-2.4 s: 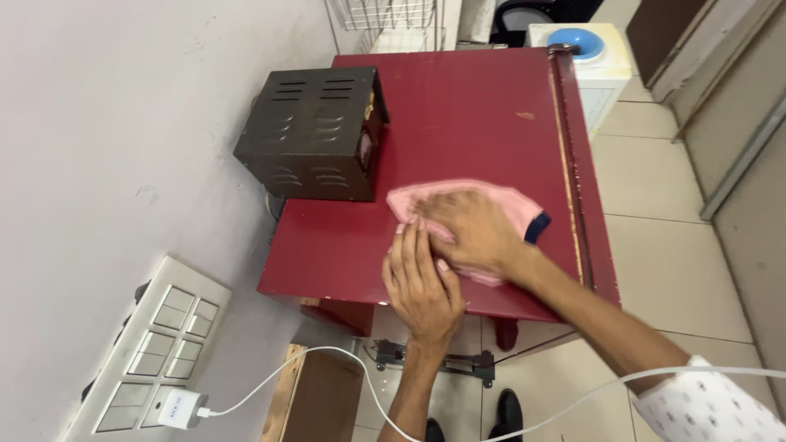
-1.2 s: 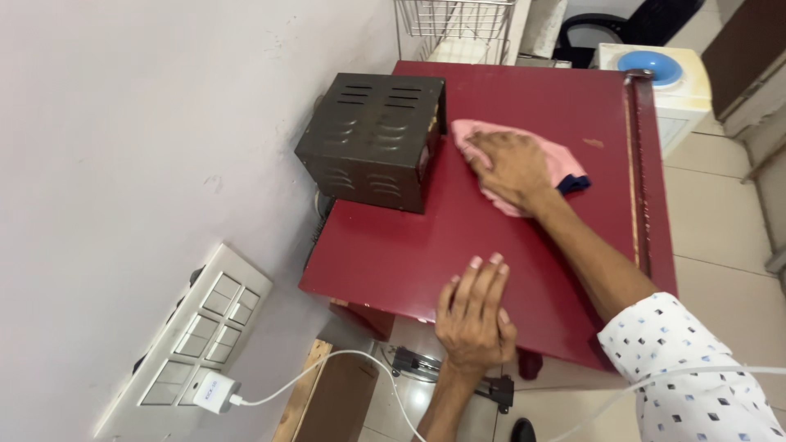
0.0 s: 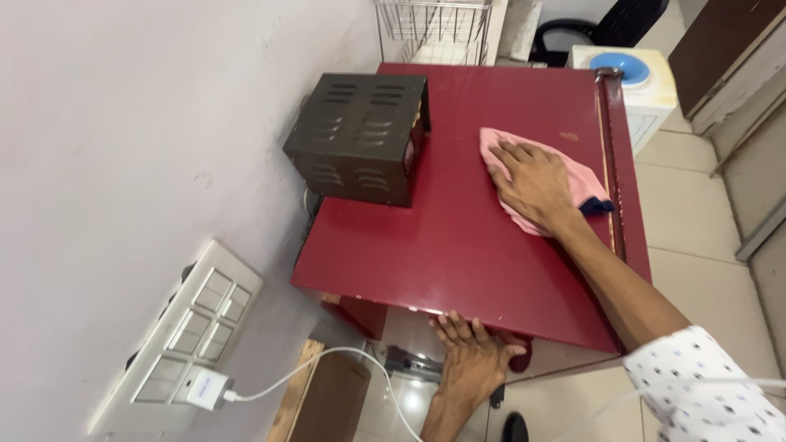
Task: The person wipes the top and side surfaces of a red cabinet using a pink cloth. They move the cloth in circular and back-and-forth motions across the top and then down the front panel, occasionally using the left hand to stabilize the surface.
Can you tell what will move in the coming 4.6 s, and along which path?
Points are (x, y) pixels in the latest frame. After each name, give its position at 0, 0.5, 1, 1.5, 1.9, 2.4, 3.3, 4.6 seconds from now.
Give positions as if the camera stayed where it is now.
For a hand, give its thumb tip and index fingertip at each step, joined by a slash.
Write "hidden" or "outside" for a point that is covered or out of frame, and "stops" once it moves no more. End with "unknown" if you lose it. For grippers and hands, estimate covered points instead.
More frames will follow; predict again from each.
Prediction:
pink cloth with navy trim: (542, 179) (504, 267) (542, 266) (526, 220) (515, 177) (502, 229) (499, 196) (428, 238)
left hand: (519, 348)/(466, 323) (504, 340)/(487, 309) (501, 300)/(492, 264) (511, 321)/(514, 278) (521, 331)/(530, 305) (492, 302)/(476, 257) (457, 301)/(469, 278) (452, 297)/(444, 267)
right hand: (492, 168)/(495, 148) (456, 272)/(447, 238) (493, 269)/(485, 230) (481, 223)/(475, 192) (470, 175)/(469, 144) (459, 228)/(457, 195) (455, 193)/(447, 159) (392, 259)/(370, 229)

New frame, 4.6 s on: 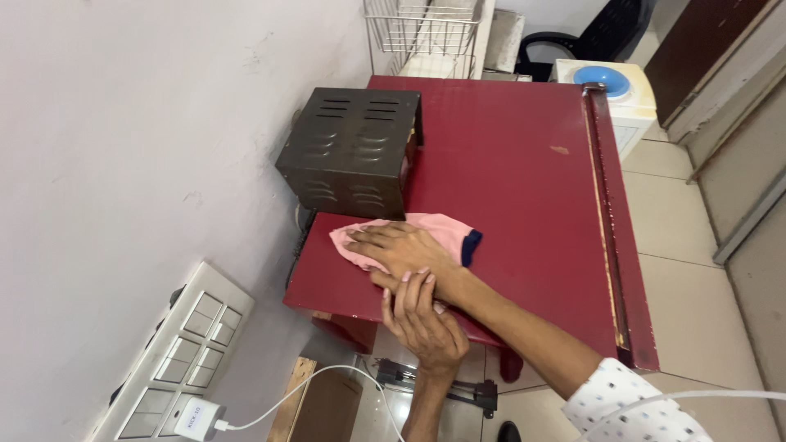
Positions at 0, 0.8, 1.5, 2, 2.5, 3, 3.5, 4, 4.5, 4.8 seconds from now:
pink cloth with navy trim: (408, 248) (402, 253) (403, 257) (485, 263) (478, 205) (475, 234) (477, 283) (378, 257) (400, 267) (419, 282)
left hand: (435, 306)/(425, 276) (438, 330)/(403, 300) (439, 330)/(401, 298) (446, 316)/(436, 267) (454, 319)/(467, 285) (453, 316)/(459, 281) (477, 367)/(465, 344) (419, 366)/(394, 338) (429, 375)/(409, 344) (413, 365)/(401, 342)
right hand: (373, 271)/(349, 242) (363, 272)/(347, 238) (363, 276)/(348, 242) (441, 265)/(435, 229) (439, 200)/(435, 169) (435, 235)/(425, 202) (438, 300)/(418, 261) (339, 268)/(326, 235) (360, 284)/(346, 251) (380, 300)/(364, 267)

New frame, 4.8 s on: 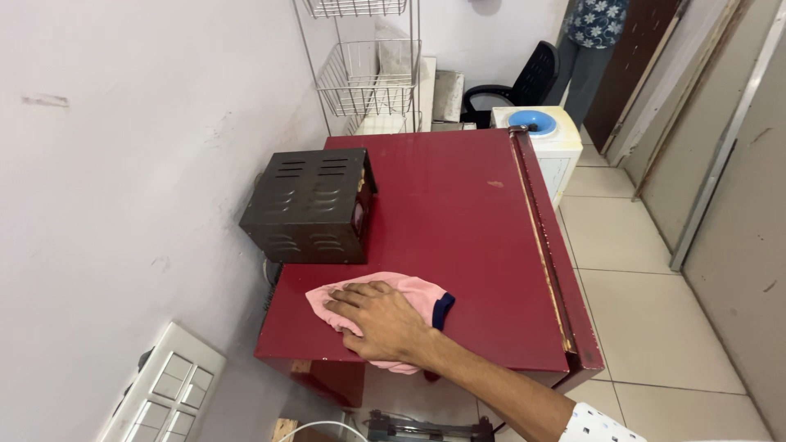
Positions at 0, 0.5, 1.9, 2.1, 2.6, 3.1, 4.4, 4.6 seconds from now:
pink cloth with navy trim: (382, 314) (350, 293) (369, 301) (371, 301) (364, 307) (350, 299) (291, 290) (296, 304)
left hand: (393, 407)/(380, 385) (326, 385)/(319, 358) (329, 301)/(315, 289) (334, 303)/(324, 290) (337, 314)/(319, 291) (295, 325)/(269, 305) (276, 342)/(235, 321) (267, 346)/(234, 317)
right hand: (346, 335)/(330, 305) (310, 301)/(298, 272) (351, 330)/(339, 279) (377, 336)/(360, 280) (342, 316)/(345, 273) (327, 324)/(326, 279) (279, 316)/(269, 278) (283, 331)/(272, 291)

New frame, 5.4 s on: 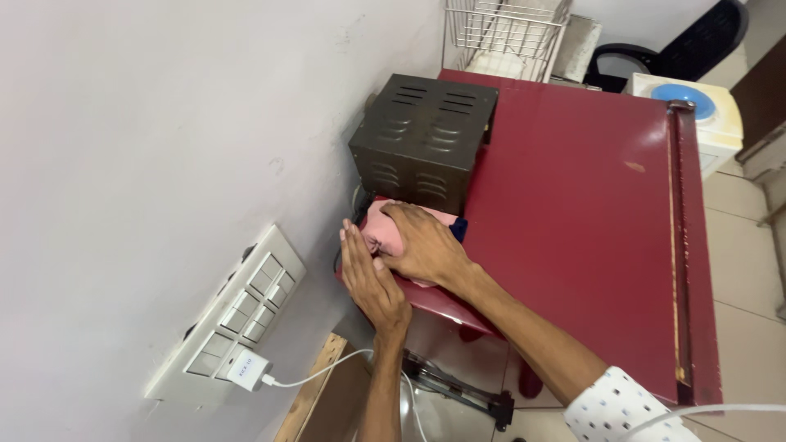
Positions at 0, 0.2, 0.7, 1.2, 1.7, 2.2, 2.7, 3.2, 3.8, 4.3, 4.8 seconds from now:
pink cloth with navy trim: (409, 235) (393, 224) (411, 249) (384, 216) (417, 253) (369, 221) (419, 259) (395, 227) (399, 248) (373, 236) (421, 276)
left hand: (377, 256)/(355, 226) (378, 254)/(350, 226) (371, 256)/(352, 228) (375, 256)/(347, 225) (362, 252)/(355, 226) (353, 254)/(324, 228) (349, 260)/(325, 231) (365, 265)/(335, 237) (384, 292)/(337, 279) (372, 305)/(328, 277) (382, 301)/(351, 258)
right hand: (377, 253)/(388, 206) (358, 239)/(367, 198) (378, 266)/(387, 219) (350, 234)/(362, 191) (387, 275)/(391, 226) (337, 240)/(341, 198) (415, 290)/(392, 237) (377, 249)/(371, 202) (376, 272)/(375, 220) (345, 266)/(341, 215) (409, 314)/(391, 261)

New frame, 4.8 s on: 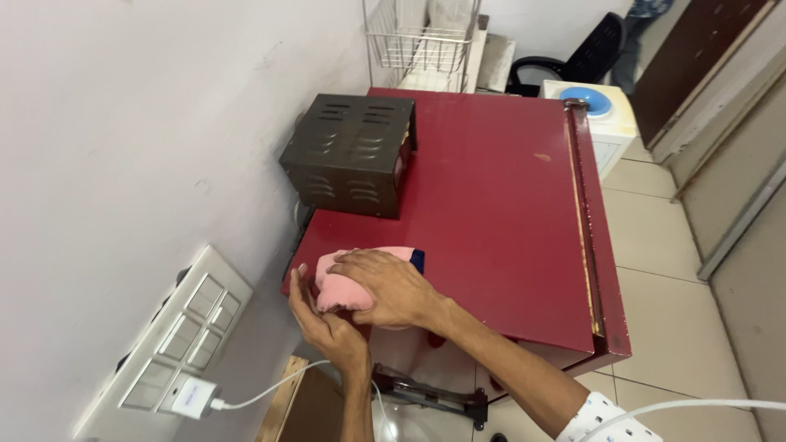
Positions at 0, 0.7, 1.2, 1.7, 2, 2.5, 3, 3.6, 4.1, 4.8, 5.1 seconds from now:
pink cloth with navy trim: (366, 280) (338, 277) (466, 240) (449, 177) (449, 203) (476, 178) (470, 146) (400, 126) (431, 117) (387, 130) (380, 128)
left hand: (329, 308)/(294, 268) (313, 292)/(291, 255) (390, 257)/(371, 229) (400, 257)/(384, 234) (404, 258)/(388, 235) (418, 259)/(414, 229) (444, 233)/(435, 208) (458, 218)/(442, 187) stops
right hand: (357, 318)/(335, 269) (315, 310)/(299, 280) (441, 261)/(437, 214) (421, 184)/(427, 150) (432, 226)/(425, 192) (454, 194)/(445, 158) (452, 161)/(442, 130) (373, 144)/(361, 123) (408, 123)/(406, 100) (361, 147)/(349, 124) (359, 140)/(350, 116)

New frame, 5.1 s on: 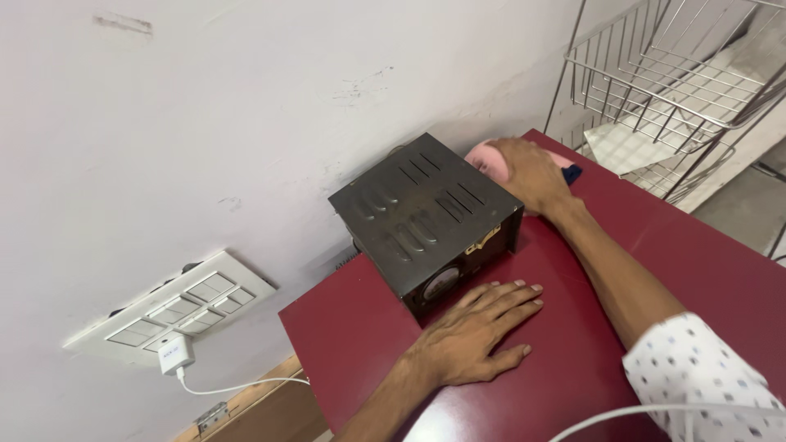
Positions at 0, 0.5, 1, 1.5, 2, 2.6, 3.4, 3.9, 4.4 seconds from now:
pink cloth with navy trim: (519, 169) (618, 194) (723, 327) (619, 256) (592, 263) (495, 363) (464, 402) (421, 342) (385, 341)
left hand: (525, 352)/(536, 302) (532, 345)/(542, 297) (529, 326)/(539, 281) (489, 326)/(536, 278) (515, 332)/(535, 325) (386, 344)/(403, 315) (339, 300)/(346, 280) (333, 300)/(345, 278) (317, 303)/(326, 278)
right hand: (483, 175)/(491, 140) (575, 200)/(596, 155) (661, 333)/(697, 268) (574, 261)/(593, 211) (548, 263)/(580, 215) (461, 367)/(487, 313) (424, 423)/(436, 354) (382, 354)/(409, 301) (351, 356)/(370, 302)

